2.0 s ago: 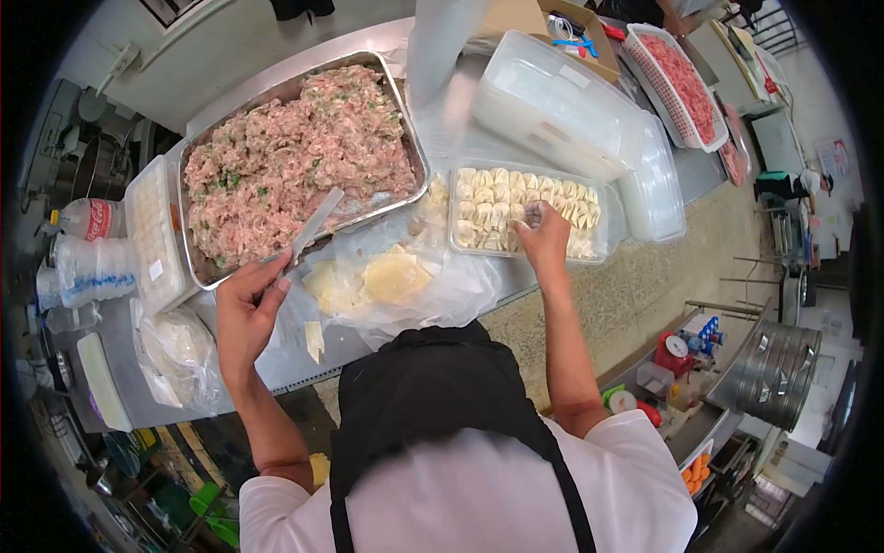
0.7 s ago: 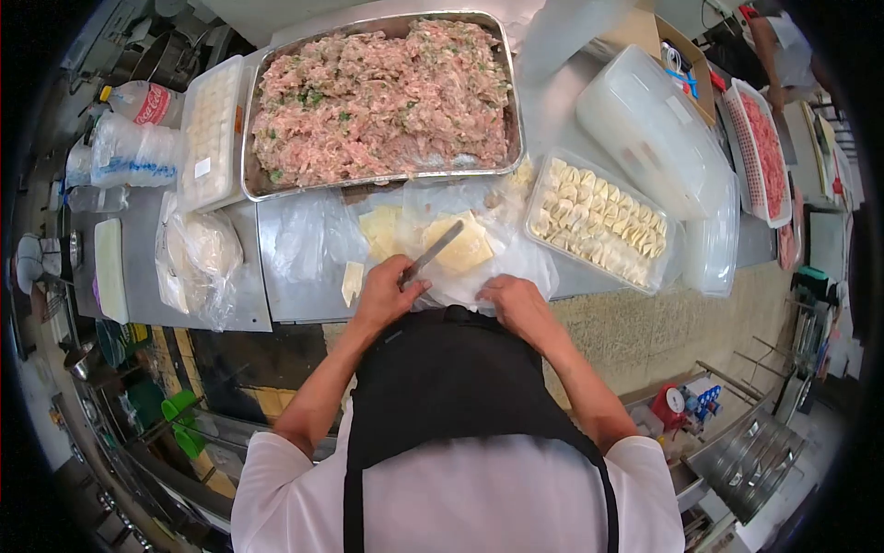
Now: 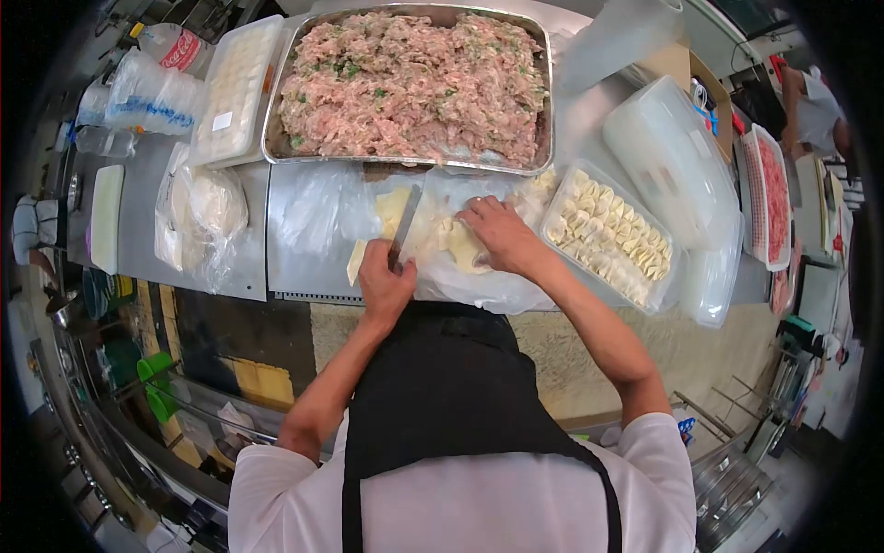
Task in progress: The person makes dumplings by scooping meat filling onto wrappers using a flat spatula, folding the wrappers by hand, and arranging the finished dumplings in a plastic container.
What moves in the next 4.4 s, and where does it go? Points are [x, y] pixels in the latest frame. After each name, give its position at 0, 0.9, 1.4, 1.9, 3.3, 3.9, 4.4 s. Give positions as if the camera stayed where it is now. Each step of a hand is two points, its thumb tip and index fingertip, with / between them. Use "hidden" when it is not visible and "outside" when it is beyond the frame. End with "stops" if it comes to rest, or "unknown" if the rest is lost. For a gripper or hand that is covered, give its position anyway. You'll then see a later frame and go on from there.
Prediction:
flat metal spatula: [405, 224] [423, 220] [430, 213] [433, 221] [429, 227] [414, 218] [394, 211]
stack of dumpling wrappers: [467, 243] [461, 238] [649, 437] [531, 441] [543, 404] [483, 236] [483, 230]
left hand: [410, 260]/[398, 252] [429, 251]/[420, 239] [429, 253]/[419, 242] [429, 255]/[416, 251] [427, 257]/[416, 243] [422, 252]/[410, 244] [392, 243]/[381, 230]
right hand: [482, 257]/[460, 216] [480, 255]/[467, 236] [685, 414]/[670, 403] [528, 441]/[537, 436] [541, 408]/[552, 402] [506, 240]/[525, 221] [471, 229]/[480, 220]

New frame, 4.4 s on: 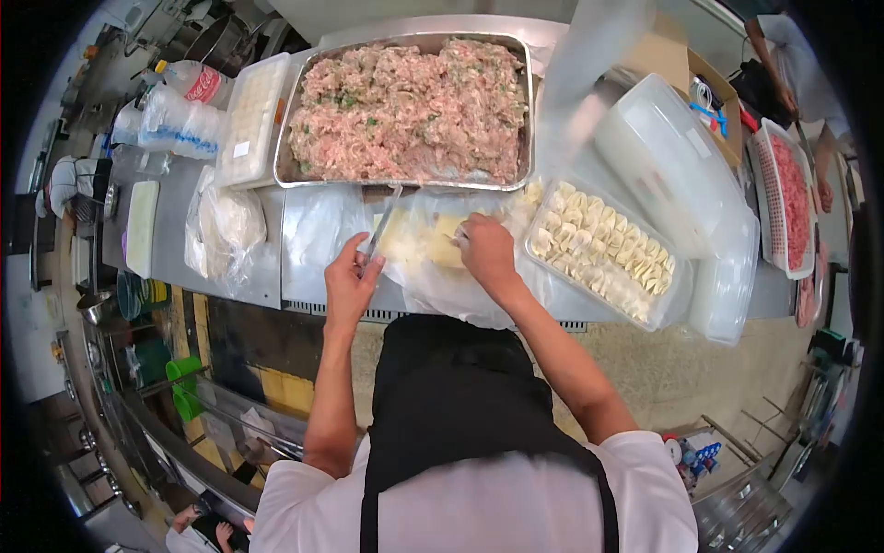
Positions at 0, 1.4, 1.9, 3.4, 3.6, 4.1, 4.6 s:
flat metal spatula: [380, 228] [432, 160] [459, 173] [443, 218] [491, 218] [509, 196] [407, 164]
dumpling wrapper: hidden [540, 239] [518, 200] [555, 245] [542, 238] [518, 250] [624, 270]
left hand: [377, 257]/[368, 246] [401, 165]/[407, 160] [415, 190]/[442, 174] [422, 234]/[433, 202] [487, 254]/[476, 234] [505, 248]/[481, 233] [421, 209]/[398, 203]
right hand: [455, 244]/[465, 236] [574, 236]/[551, 217] [550, 196]/[525, 176] [524, 235]/[518, 231] [543, 220]/[506, 207] [545, 225]/[514, 216] [617, 266]/[621, 272]

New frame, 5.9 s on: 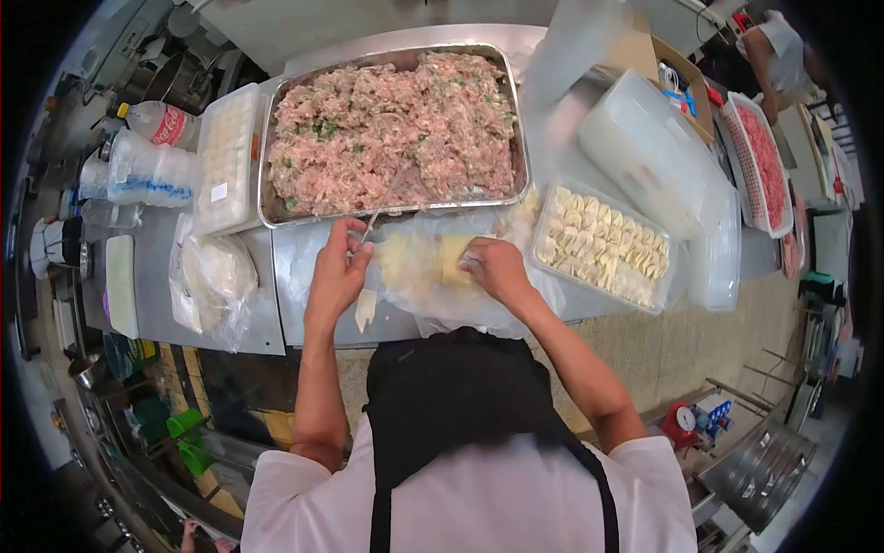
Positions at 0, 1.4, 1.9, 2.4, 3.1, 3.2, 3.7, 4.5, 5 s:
flat metal spatula: [373, 221] [460, 188] [490, 222] [464, 193] [518, 237] [534, 233] [519, 259] [463, 206] [465, 212]
dumpling wrapper: hidden [564, 241] [543, 218] [571, 231] [562, 230] [566, 229] [542, 238] [637, 258] [631, 267]
left hand: [371, 243]/[364, 231] [441, 186]/[457, 177] [438, 244]/[462, 230] [422, 203]/[446, 185] [458, 258]/[491, 239] [478, 259]/[509, 239] [465, 275]/[495, 259] [410, 242]/[430, 216] [414, 246]/[434, 219]
right hand: [468, 270]/[469, 266] [597, 233]/[570, 213] [568, 200]/[547, 182] [602, 217]/[584, 200] [589, 217]/[569, 196] [594, 215]/[573, 195] [536, 237]/[551, 213] [628, 266]/[641, 251] [623, 264]/[633, 260]

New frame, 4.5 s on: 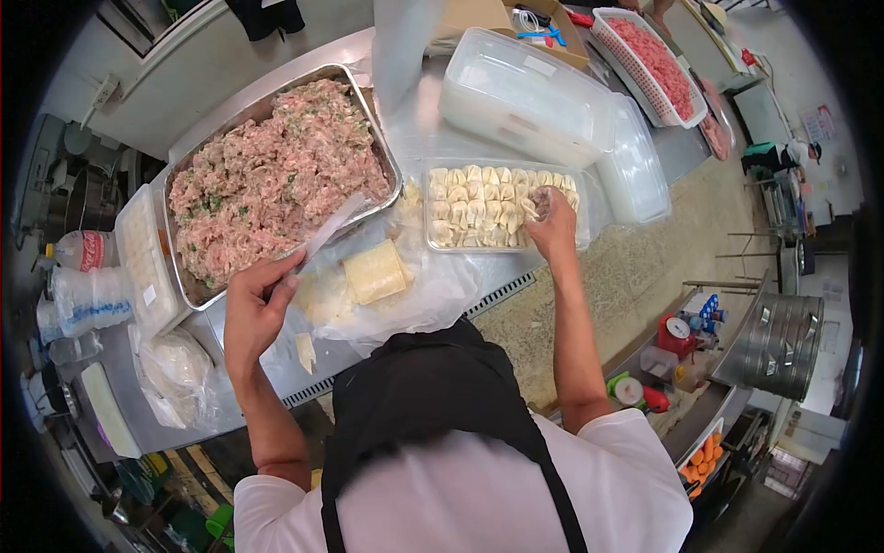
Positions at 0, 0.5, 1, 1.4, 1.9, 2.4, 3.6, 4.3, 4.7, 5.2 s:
flat metal spatula: [327, 231] [331, 235] [320, 239] [296, 255] [277, 258] [304, 237] [367, 218] [287, 234] [314, 225] [279, 235]
dumpling wrapper: hidden hidden hidden hidden [362, 265] [423, 236] [387, 212] [427, 200] [416, 205] [424, 199]
left hand: [294, 282]/[301, 252] [299, 284]/[306, 253] [290, 289]/[293, 261] [288, 293]/[285, 265] [253, 268]/[255, 259] [269, 247]/[275, 238] [328, 252]/[336, 234] [248, 253]/[262, 235] [270, 257]/[293, 235] [240, 264]/[253, 241]
right hand: [530, 216]/[538, 196] [526, 216]/[534, 208] [510, 218]/[527, 204] [383, 299]/[375, 290] [373, 279]/[372, 278] [454, 208]/[420, 206] [416, 191]/[384, 186] [453, 180]/[429, 171] [443, 185]/[416, 177] [451, 179]/[422, 172]

